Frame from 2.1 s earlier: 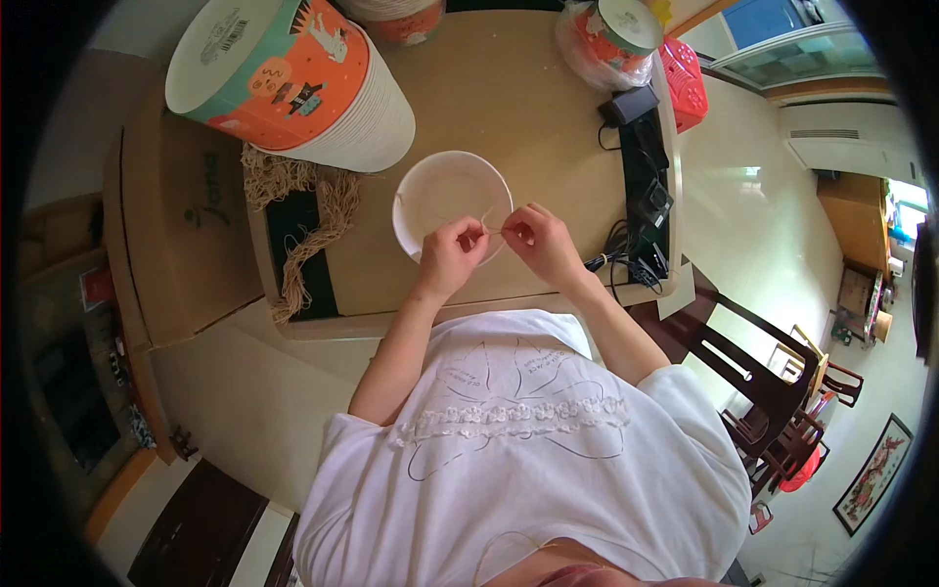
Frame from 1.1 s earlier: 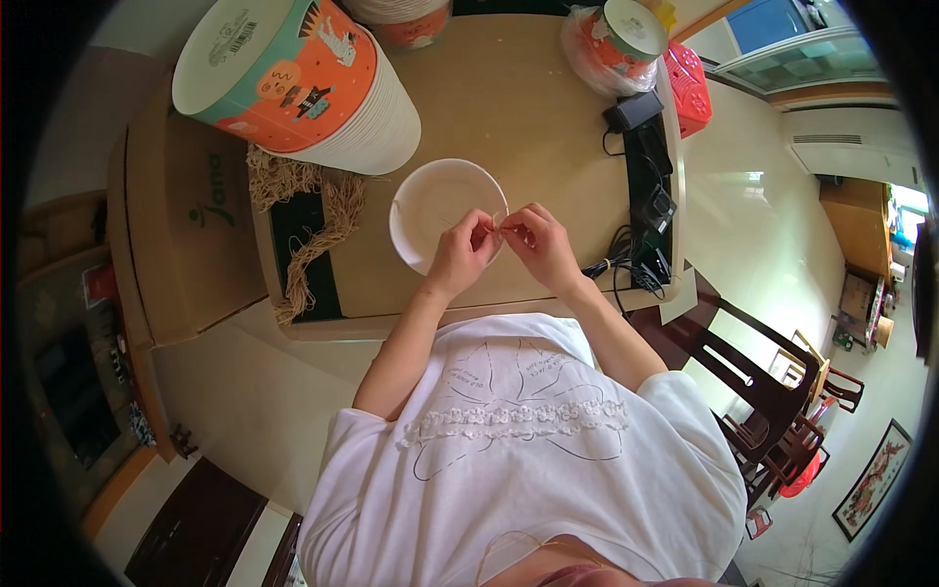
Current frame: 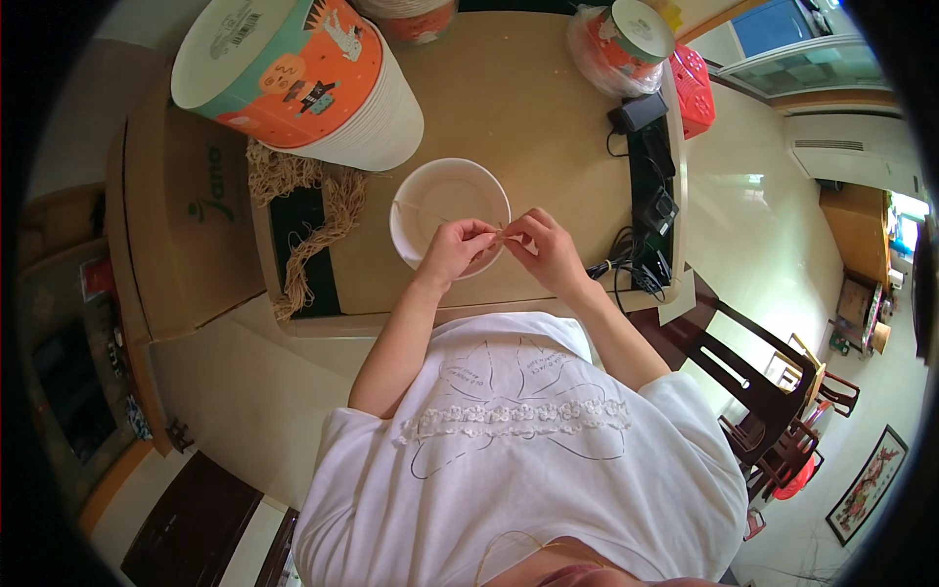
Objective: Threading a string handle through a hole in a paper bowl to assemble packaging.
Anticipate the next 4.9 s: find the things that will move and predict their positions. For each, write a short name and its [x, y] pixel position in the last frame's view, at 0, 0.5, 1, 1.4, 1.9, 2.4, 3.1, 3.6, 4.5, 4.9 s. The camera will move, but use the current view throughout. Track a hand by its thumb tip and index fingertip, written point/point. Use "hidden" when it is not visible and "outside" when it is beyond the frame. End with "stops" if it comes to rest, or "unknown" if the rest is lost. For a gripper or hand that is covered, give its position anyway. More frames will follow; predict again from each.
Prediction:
tan string handle: [440, 217] [440, 219] [439, 218] [441, 220] [439, 221] [440, 223] [438, 224] [438, 226] [428, 231] [427, 230]

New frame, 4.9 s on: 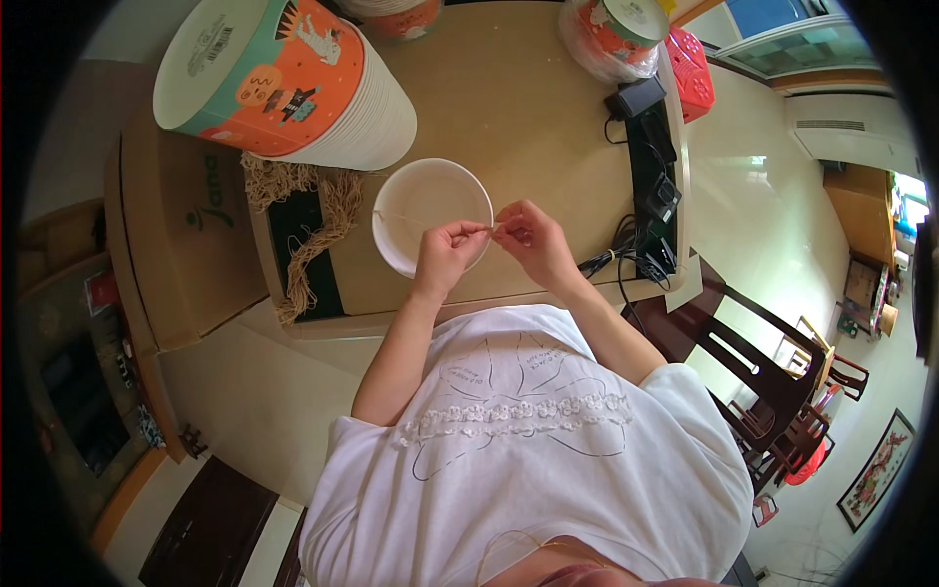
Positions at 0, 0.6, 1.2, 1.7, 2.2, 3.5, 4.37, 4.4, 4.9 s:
left hand: [483, 233]/[487, 230] [478, 231]/[483, 235] [475, 220]/[477, 221] [474, 217]/[474, 218] [470, 231]/[464, 222] [473, 237]/[472, 234] [466, 231]/[460, 229] [466, 230]/[461, 229] [466, 219]/[462, 228]
right hand: [497, 235]/[500, 222] [496, 243]/[494, 239] [492, 237]/[494, 229] [496, 232]/[493, 222] [490, 239]/[493, 227] [495, 237]/[492, 232] [492, 246]/[495, 246] [493, 245]/[496, 246] [495, 227]/[496, 225]

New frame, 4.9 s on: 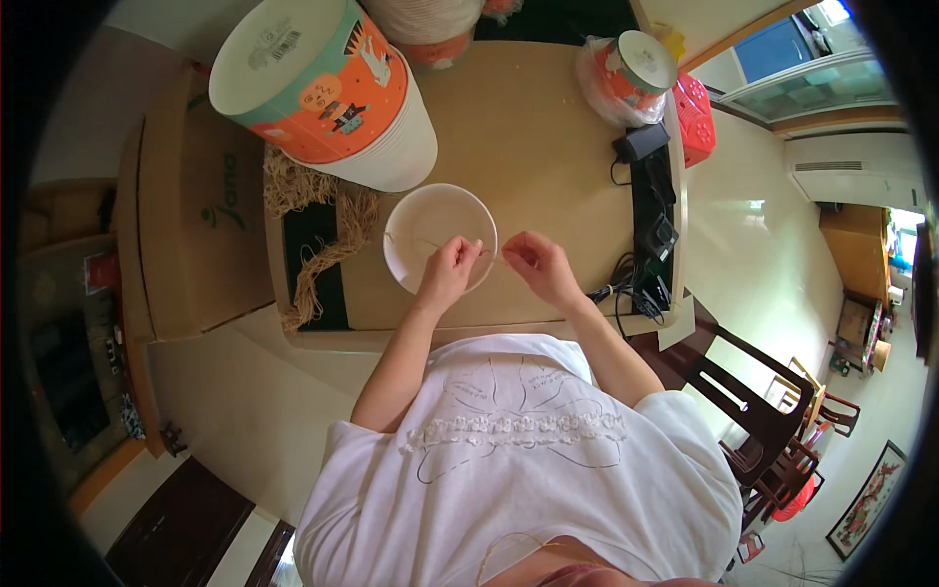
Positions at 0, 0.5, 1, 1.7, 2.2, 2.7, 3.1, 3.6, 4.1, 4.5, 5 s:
white paper bowl: [440, 239] [458, 258] [469, 262] [474, 273] [470, 267] [475, 284] stops
tan string handle: [439, 245] [466, 264] [498, 270] [502, 260] [509, 253] [506, 255] stops
left hand: [477, 246]/[472, 254] [478, 268]/[473, 264] [495, 276]/[499, 252] [499, 253]/[501, 253] [504, 250]/[503, 245] [499, 251]/[504, 257] [497, 249]/[503, 255] [498, 256]/[495, 253] stops
right hand: [504, 256]/[506, 254] [500, 261]/[504, 260] [535, 251]/[535, 244] [522, 262]/[526, 253] [523, 267]/[528, 258] [512, 267]/[516, 262] [515, 269]/[517, 263] [515, 254]/[512, 247] [511, 254]/[510, 249] [514, 256]/[516, 249] [520, 253]/[519, 247]

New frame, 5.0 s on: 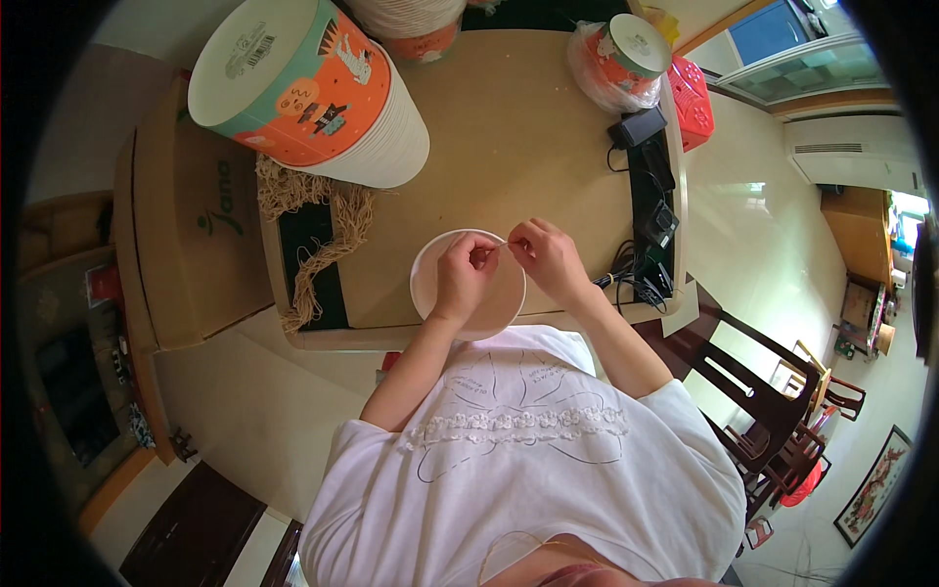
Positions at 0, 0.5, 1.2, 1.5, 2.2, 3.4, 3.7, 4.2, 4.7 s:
left hand: [495, 252]/[492, 249] [496, 252]/[494, 248] [494, 251]/[495, 248] [492, 250]/[495, 249] [490, 247]/[494, 249] [492, 258]/[491, 261] [486, 266]/[486, 272] [487, 257]/[489, 259] [492, 256]/[491, 259]
right hand: [516, 245]/[515, 239] [507, 249]/[504, 242] [511, 242]/[510, 235] [508, 253]/[508, 246] [508, 252]/[512, 244] [507, 260]/[513, 240] [512, 267]/[515, 250] [510, 257]/[515, 239] [507, 253]/[506, 246]

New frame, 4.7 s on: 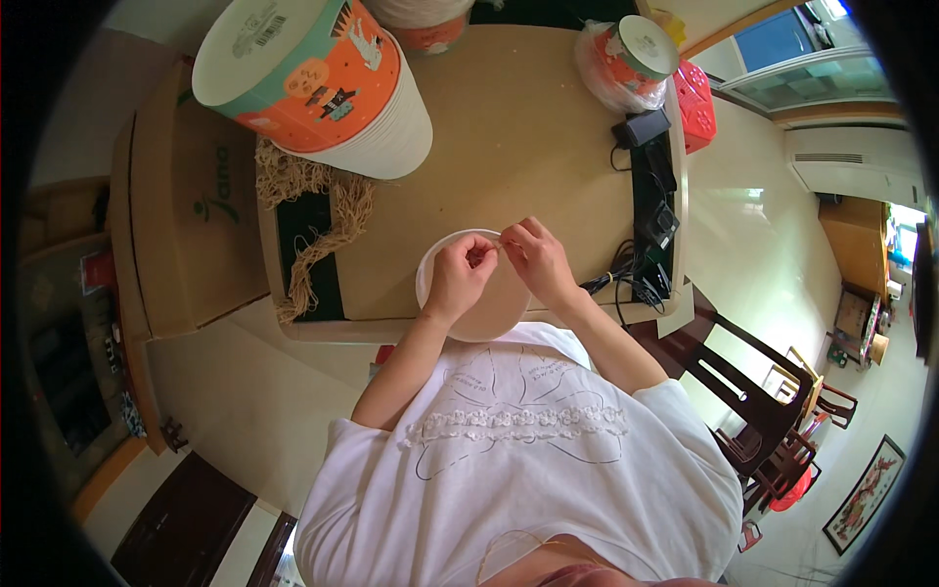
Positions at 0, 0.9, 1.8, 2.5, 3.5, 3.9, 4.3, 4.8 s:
white paper bowl: [474, 285] [499, 233] [482, 239] [478, 241] [484, 237] [481, 236] stops
tan string handle: [499, 244] [513, 243] [465, 249] [462, 249] [524, 235] [465, 248] [521, 238] [521, 233]
left hand: [493, 251]/[492, 253] [503, 257]/[499, 260] [530, 233]/[530, 230] [527, 232]/[527, 228] [517, 237]/[515, 231] [531, 234]/[528, 231] [512, 235]/[515, 221] [518, 238]/[518, 225]
right hand: [508, 247]/[508, 240] [545, 228]/[551, 215] [543, 242]/[541, 234] [539, 236]/[539, 227] [547, 231]/[549, 226] [543, 231]/[546, 226] [529, 245]/[530, 228] [536, 237]/[538, 226]

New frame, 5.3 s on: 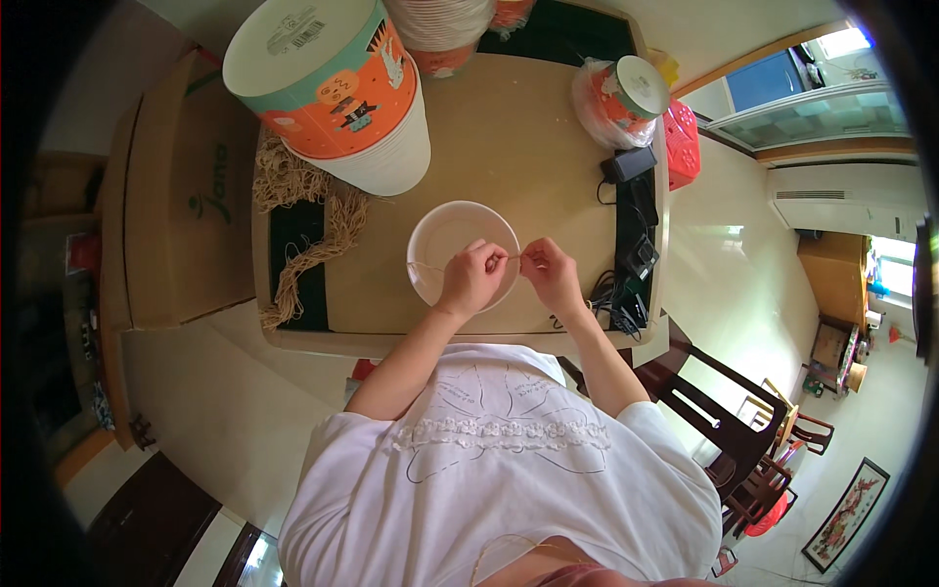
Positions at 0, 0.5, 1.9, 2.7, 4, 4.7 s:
tan string handle: [509, 257] [509, 255] [496, 255] [498, 254] [490, 241] [515, 271]
left hand: [504, 259]/[502, 257] [507, 260]/[505, 258] [487, 257]/[486, 256] [489, 250]/[485, 248] [501, 256]/[501, 252] [511, 279]/[507, 279]

